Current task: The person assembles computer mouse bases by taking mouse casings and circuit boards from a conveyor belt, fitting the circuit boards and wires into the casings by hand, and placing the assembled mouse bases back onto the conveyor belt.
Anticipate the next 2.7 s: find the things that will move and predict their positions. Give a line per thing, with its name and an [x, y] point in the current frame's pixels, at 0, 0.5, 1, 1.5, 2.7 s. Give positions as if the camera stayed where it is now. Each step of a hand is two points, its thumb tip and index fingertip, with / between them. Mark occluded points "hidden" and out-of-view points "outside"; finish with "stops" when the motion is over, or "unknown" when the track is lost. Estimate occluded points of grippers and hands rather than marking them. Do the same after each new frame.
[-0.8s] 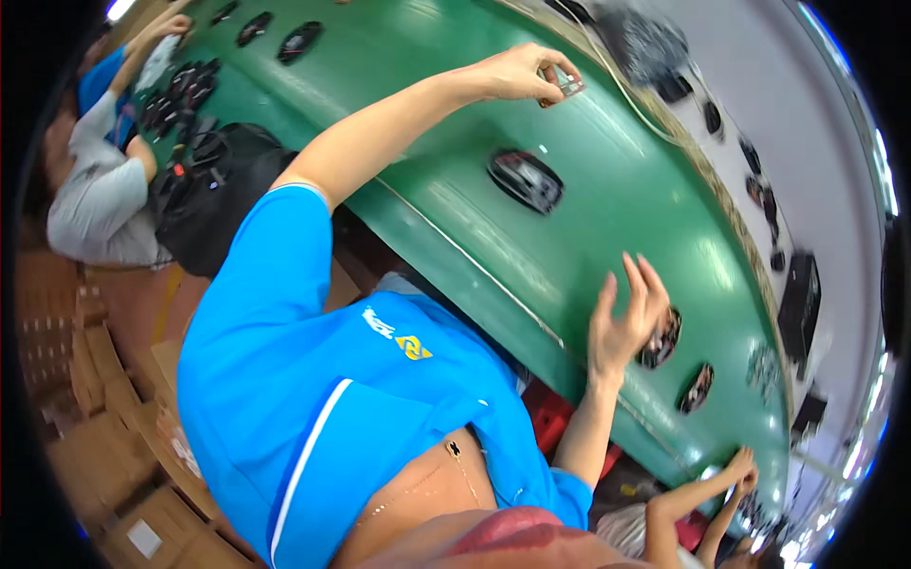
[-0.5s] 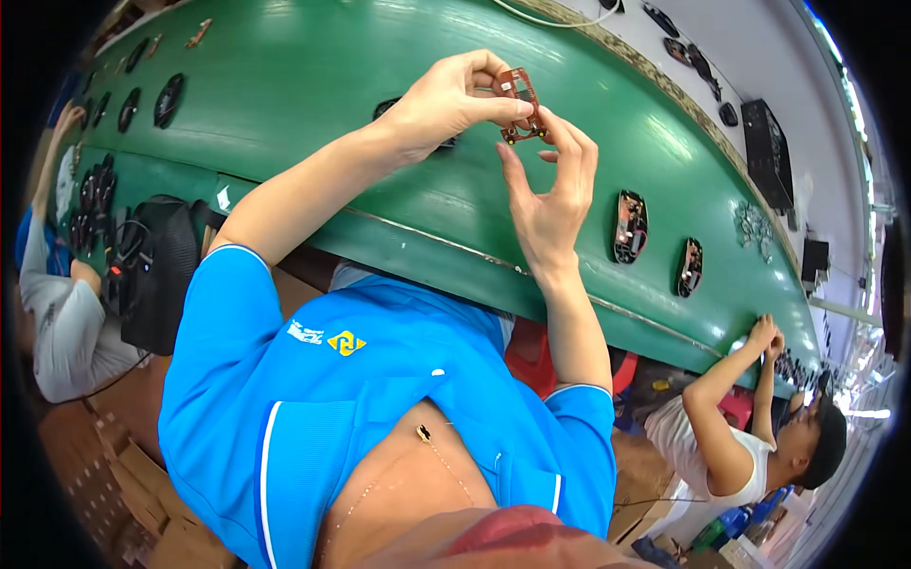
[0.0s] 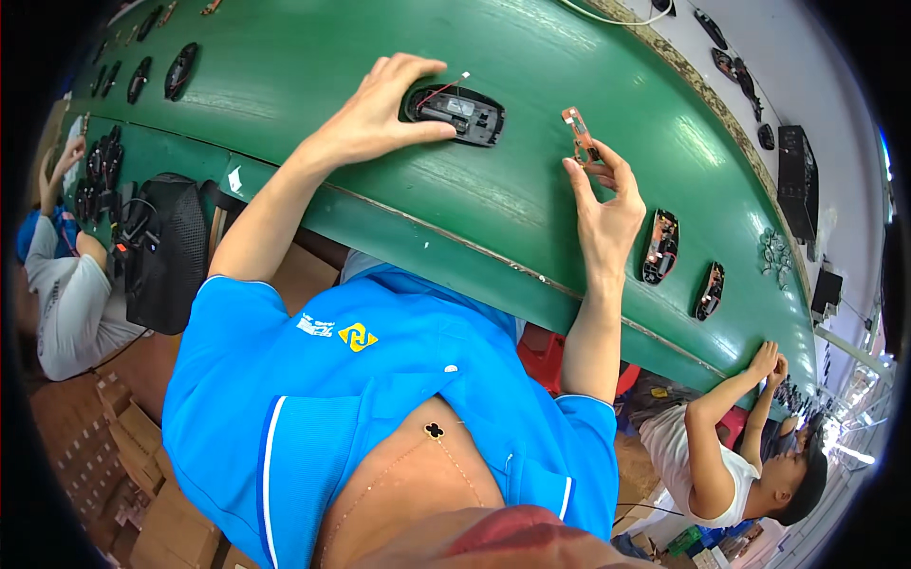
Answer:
small brown circuit board: [581, 137] [587, 147] [597, 156] [594, 149] [550, 162]
black mouse base casing with wire: [455, 115] [499, 163] [503, 170] [508, 170] [519, 178]
left hand: [444, 128]/[439, 75] [499, 165]/[511, 120] [538, 159]/[544, 143] [523, 141]/[523, 129] [540, 140]/[546, 133]
right hand: [563, 175]/[590, 148] [582, 174]/[605, 151] [589, 183]/[612, 160] [584, 177]/[612, 151] [557, 192]/[576, 146]

